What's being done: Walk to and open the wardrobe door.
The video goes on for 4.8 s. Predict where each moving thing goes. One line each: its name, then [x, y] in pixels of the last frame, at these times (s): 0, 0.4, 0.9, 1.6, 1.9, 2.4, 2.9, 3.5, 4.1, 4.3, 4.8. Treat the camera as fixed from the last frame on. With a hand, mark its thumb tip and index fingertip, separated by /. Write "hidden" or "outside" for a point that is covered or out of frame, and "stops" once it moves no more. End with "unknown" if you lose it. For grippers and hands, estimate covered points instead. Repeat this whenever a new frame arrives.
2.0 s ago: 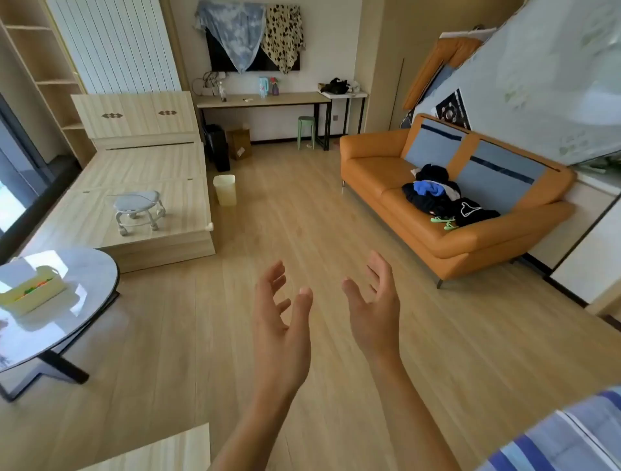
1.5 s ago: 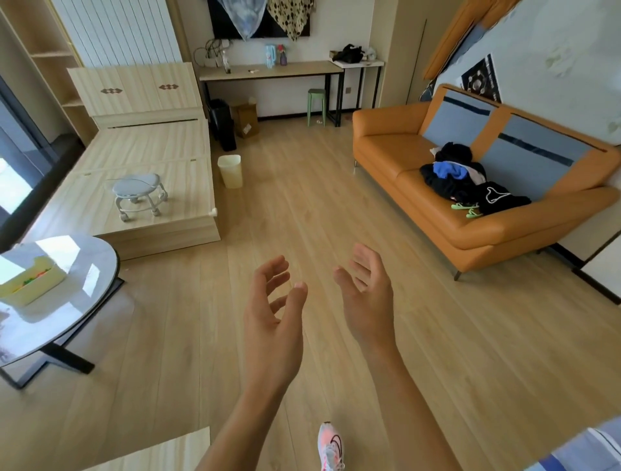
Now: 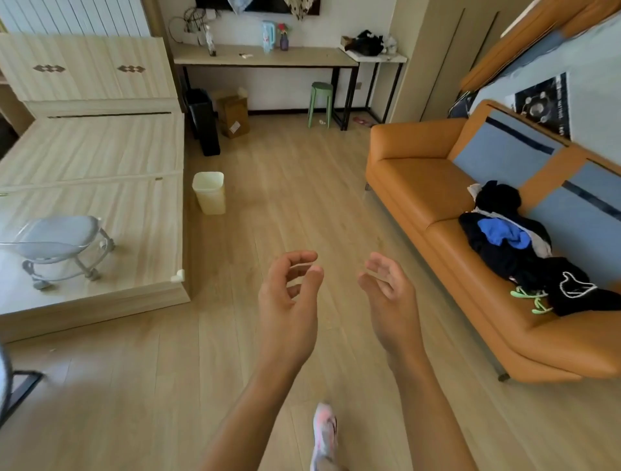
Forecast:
left hand: [314, 267]/[319, 258] [316, 158]/[321, 156] [310, 97]/[313, 100] [308, 55]/[311, 59] [317, 37]/[320, 40] [333, 29]/[336, 32] [350, 18]/[353, 24] [371, 16]/[373, 19] [406, 19]/[407, 21] [418, 13]/[420, 16] [440, 19]/[442, 20]
right hand: [359, 272]/[367, 253] [339, 168]/[346, 159] [329, 120]/[335, 116] [323, 74]/[331, 74] [332, 51]/[337, 51] [347, 44]/[351, 43] [358, 40]/[363, 39] [380, 28]/[383, 27] [410, 30]/[413, 31] [423, 27]/[426, 27] [445, 29]/[447, 28]

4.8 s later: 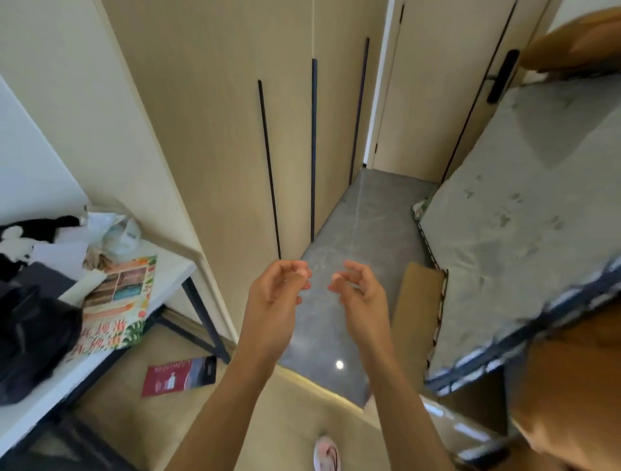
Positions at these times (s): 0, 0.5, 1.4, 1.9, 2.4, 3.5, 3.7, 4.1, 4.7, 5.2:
light wood wardrobe door: [209, 146] [209, 146] [209, 146] [209, 146] [181, 117] outside outside outside outside outside
left hand: [297, 270]/[310, 271] [305, 150]/[313, 148] [288, 80]/[286, 80] [272, 79]/[258, 76] [271, 81]/[259, 83] [324, 75]/[331, 57] [332, 60]/[341, 23] [335, 67]/[344, 15] [319, 86]/[328, 20] [311, 36]/outside
right hand: [333, 278]/[339, 264] [324, 175]/[328, 168] [308, 107]/[307, 101] [289, 97]/[285, 91] [282, 84]/[278, 79] [348, 26]/[329, 8] outside outside outside outside

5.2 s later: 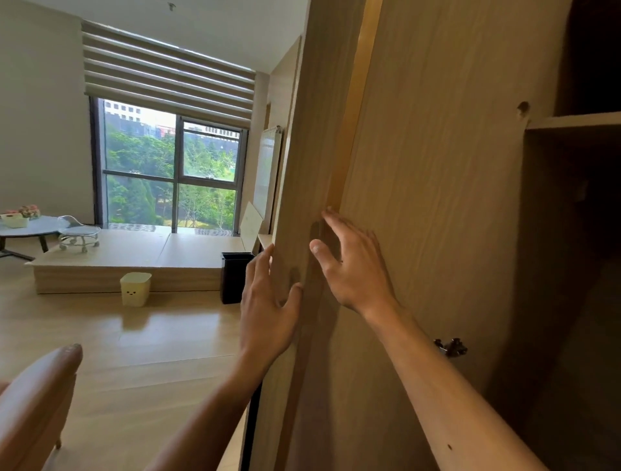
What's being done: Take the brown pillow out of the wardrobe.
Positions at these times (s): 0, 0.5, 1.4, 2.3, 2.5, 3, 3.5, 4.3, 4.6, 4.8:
light wood wardrobe door: [403, 218] [443, 29] stops
left hand: [300, 281]/[274, 241] [459, 252]/[432, 204] outside outside outside outside/[566, 25] outside/[544, 50] [543, 28]/[509, 89] [557, 15]/[556, 78] outside/[555, 56]
right hand: [313, 236]/[323, 206] [490, 207]/[508, 168] outside outside outside outside outside outside outside unknown

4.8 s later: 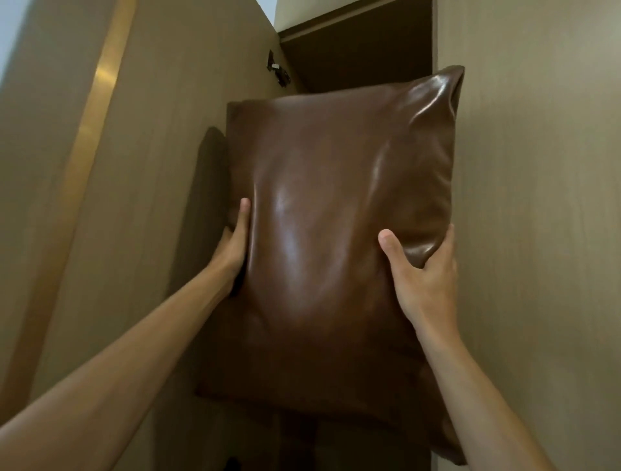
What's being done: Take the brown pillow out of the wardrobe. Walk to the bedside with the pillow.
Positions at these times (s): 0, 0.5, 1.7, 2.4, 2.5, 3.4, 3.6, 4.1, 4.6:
brown leather pillow: [335, 257] [326, 286] hidden hidden hidden hidden hidden hidden outside
left hand: [244, 193]/[246, 215] [199, 225]/[168, 236] unknown
right hand: [382, 230]/[449, 220] [416, 279]/[424, 247] unknown

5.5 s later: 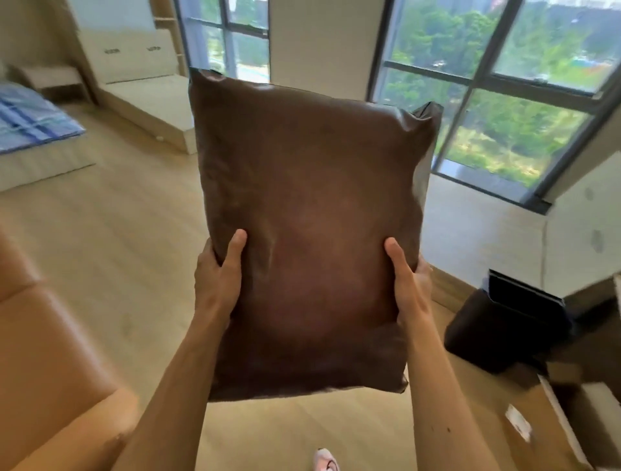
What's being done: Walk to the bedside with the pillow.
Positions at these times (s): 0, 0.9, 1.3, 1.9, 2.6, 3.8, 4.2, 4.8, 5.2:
brown leather pillow: [312, 243] [237, 147] [200, 126] [115, 99] [39, 73] outside outside outside outside
left hand: [235, 226]/[234, 227] [186, 134]/[176, 150] [157, 110]/[144, 126] [72, 95]/[55, 106] outside outside outside outside outside
right hand: [388, 237]/[390, 243] [274, 130]/[278, 136] [230, 110]/[234, 118] [141, 81]/[146, 90] [64, 60]/[71, 71] outside outside outside outside

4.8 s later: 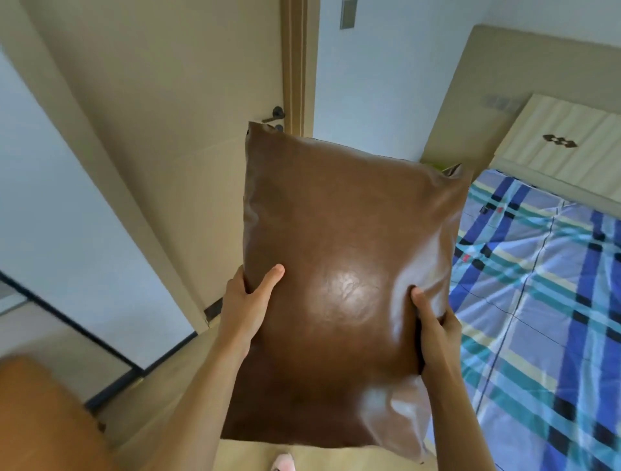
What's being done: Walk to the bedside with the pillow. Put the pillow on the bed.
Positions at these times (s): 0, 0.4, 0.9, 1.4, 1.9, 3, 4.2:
brown leather pillow: [342, 296] [346, 195] [371, 147] [416, 127] [471, 117] [544, 105] [562, 158]
left hand: [280, 262]/[267, 261] [312, 159]/[302, 166] [350, 117]/[347, 121] [406, 101]/[404, 105] [463, 94]/[457, 97] [549, 83]/[546, 90] [586, 147]/[580, 155]
right hand: [412, 290]/[416, 292] [399, 200]/[403, 216] [413, 153]/[420, 169] [449, 134]/[451, 155] [500, 126]/[499, 144] [563, 113]/[563, 126] [569, 164]/[564, 176]

